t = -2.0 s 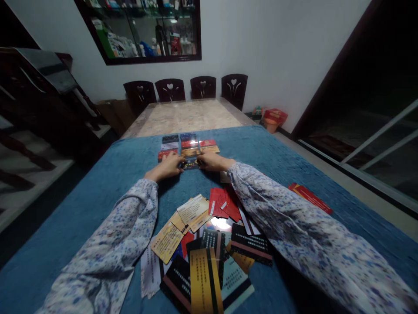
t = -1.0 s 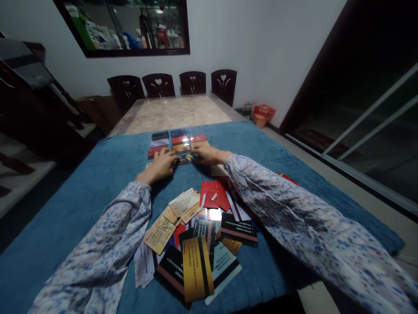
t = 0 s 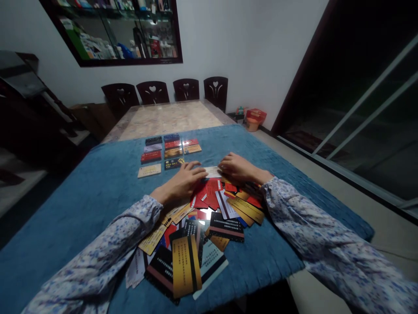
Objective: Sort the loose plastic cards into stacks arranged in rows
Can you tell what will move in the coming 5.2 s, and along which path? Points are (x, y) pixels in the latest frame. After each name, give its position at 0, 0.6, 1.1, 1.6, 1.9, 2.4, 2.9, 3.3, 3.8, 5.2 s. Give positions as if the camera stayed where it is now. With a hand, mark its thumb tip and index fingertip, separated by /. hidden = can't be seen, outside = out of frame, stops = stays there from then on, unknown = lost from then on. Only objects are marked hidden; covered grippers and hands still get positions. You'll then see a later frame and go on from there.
gold card with black stripe: (246, 208) (246, 208) (219, 203) (218, 203) (214, 199) (208, 187) (207, 183) (206, 182) (207, 182) (204, 177)
lavender card with black stripe: (226, 205) (222, 203) (214, 187) (209, 186) (209, 179) hidden hidden hidden hidden hidden
left hand: (198, 184)/(209, 177) (214, 200)/(226, 199) (209, 195)/(218, 187) (205, 191)/(211, 187) (207, 196)/(211, 191) (207, 199)/(205, 188) (202, 190)/(203, 186) (201, 190)/(201, 187) (201, 189)/(200, 190) (190, 179)/(197, 180)
right hand: (220, 170)/(217, 171) (224, 173)/(220, 174) (218, 181)/(215, 180) (217, 193)/(210, 188) (215, 191)/(210, 185) (209, 182)/(210, 179) (213, 187)/(211, 183) (214, 186)/(211, 182) (215, 188)/(210, 183) (213, 174)/(207, 169)

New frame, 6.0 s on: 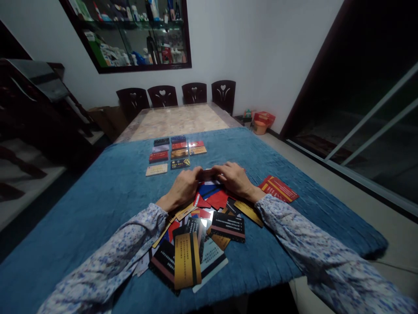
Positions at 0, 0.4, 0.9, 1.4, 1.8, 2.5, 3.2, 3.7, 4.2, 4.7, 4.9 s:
gold card with black stripe: (207, 174) (208, 174) (208, 171) (198, 161) (182, 153) (178, 152) stops
left hand: (197, 181)/(201, 174) (196, 181)/(202, 170) (196, 178)/(201, 167) (189, 171)/(193, 158) (176, 163)/(179, 151) (173, 160)/(176, 154) (173, 160)/(176, 157) (172, 161)/(175, 160) (173, 162)/(174, 160) (173, 159)/(176, 156) (173, 157)/(178, 153)
right hand: (218, 176)/(212, 171) (219, 176)/(212, 168) (217, 176)/(212, 164) (210, 165)/(204, 156) (194, 158)/(191, 149) (189, 156)/(187, 154) (188, 157)/(186, 154) (188, 157)/(187, 156) (189, 157)/(187, 157) (188, 153)/(187, 150) (192, 148)/(191, 149)

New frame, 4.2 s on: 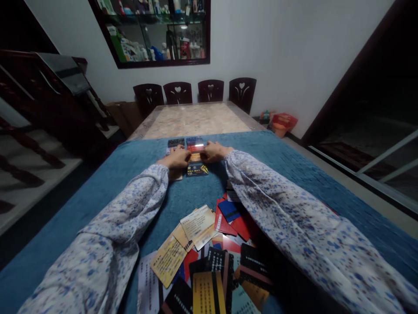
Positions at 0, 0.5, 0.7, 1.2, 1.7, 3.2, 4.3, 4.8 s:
left hand: (188, 165)/(189, 163) (188, 162)/(191, 159) (188, 160)/(194, 155) (199, 170)/(206, 162) (222, 190)/(228, 184) (221, 199)/(225, 194) (210, 190)/(219, 193) (211, 189)/(220, 189)
right hand: (206, 161)/(204, 160) (206, 157)/(203, 153) (210, 152)/(209, 152) (228, 161)/(228, 164) (244, 183)/(242, 184) (239, 199)/(233, 194) (237, 186)/(232, 186) (236, 188)/(231, 186)

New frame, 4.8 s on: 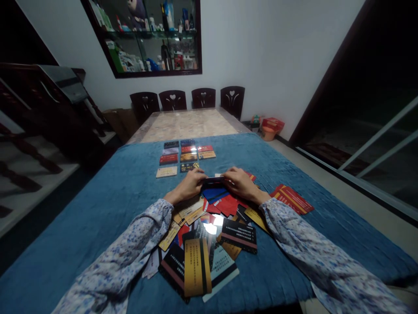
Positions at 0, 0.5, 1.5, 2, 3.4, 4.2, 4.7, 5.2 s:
lavender card with black stripe: (214, 181) (214, 177) (204, 177) (199, 177) (197, 174) (172, 150) (168, 147) (168, 149)
left hand: (202, 182)/(209, 183) (205, 182)/(212, 181) (195, 178)/(198, 179) (190, 182)/(193, 177) (191, 183)/(194, 169) (169, 160)/(171, 149) (165, 155)/(167, 149) (165, 156)/(167, 153)
right hand: (222, 180)/(219, 180) (223, 175)/(220, 175) (210, 174)/(208, 174) (211, 175)/(206, 173) (208, 176)/(205, 167) (185, 155)/(182, 148) (179, 152)/(178, 148) (179, 153)/(178, 152)

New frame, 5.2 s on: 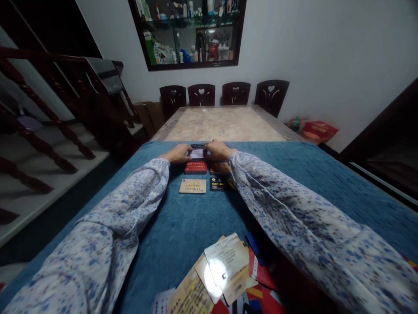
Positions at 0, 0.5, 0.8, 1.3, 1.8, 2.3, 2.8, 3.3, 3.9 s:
blue card with black stripe: (254, 247) (254, 247) (254, 247) (254, 247) (254, 247) (254, 247) (254, 247) (254, 247) (273, 239)
left hand: (190, 159)/(192, 155) (190, 160)/(192, 158) (190, 160)/(192, 158) (188, 160)/(193, 157) (188, 154)/(190, 156) (204, 164)/(206, 169) (228, 186)/(232, 191) (240, 213)/(247, 214) (263, 253)/(257, 235)
right hand: (207, 158)/(206, 155) (208, 159)/(205, 157) (207, 159)/(204, 157) (206, 159)/(205, 157) (212, 155)/(209, 156) (229, 164)/(227, 167) (253, 186)/(251, 188) (268, 215)/(266, 214) (278, 244)/(266, 227)

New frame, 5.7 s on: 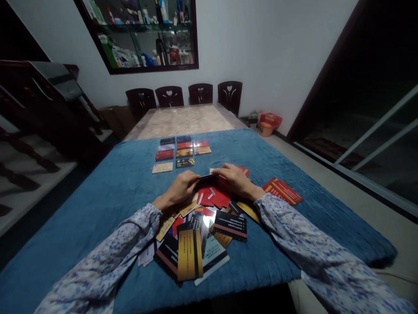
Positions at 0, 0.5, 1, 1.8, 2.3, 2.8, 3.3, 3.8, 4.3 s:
blue card with black stripe: (206, 178) (205, 177) (207, 176) (207, 174) (203, 172) (194, 156) (186, 141) (184, 138) (184, 138)
left hand: (198, 181)/(202, 183) (194, 181)/(202, 174) (194, 182)/(201, 174) (195, 182)/(202, 170) (192, 181)/(197, 167) (185, 165)/(190, 152) (180, 149)/(183, 141) (179, 144)/(181, 139) (178, 143)/(180, 141)
right hand: (218, 176)/(211, 174) (217, 176)/(209, 171) (218, 178)/(209, 170) (215, 177)/(211, 168) (208, 179)/(207, 167) (205, 161)/(197, 151) (196, 144)/(191, 139) (193, 140)/(190, 137) (191, 141)/(189, 139)

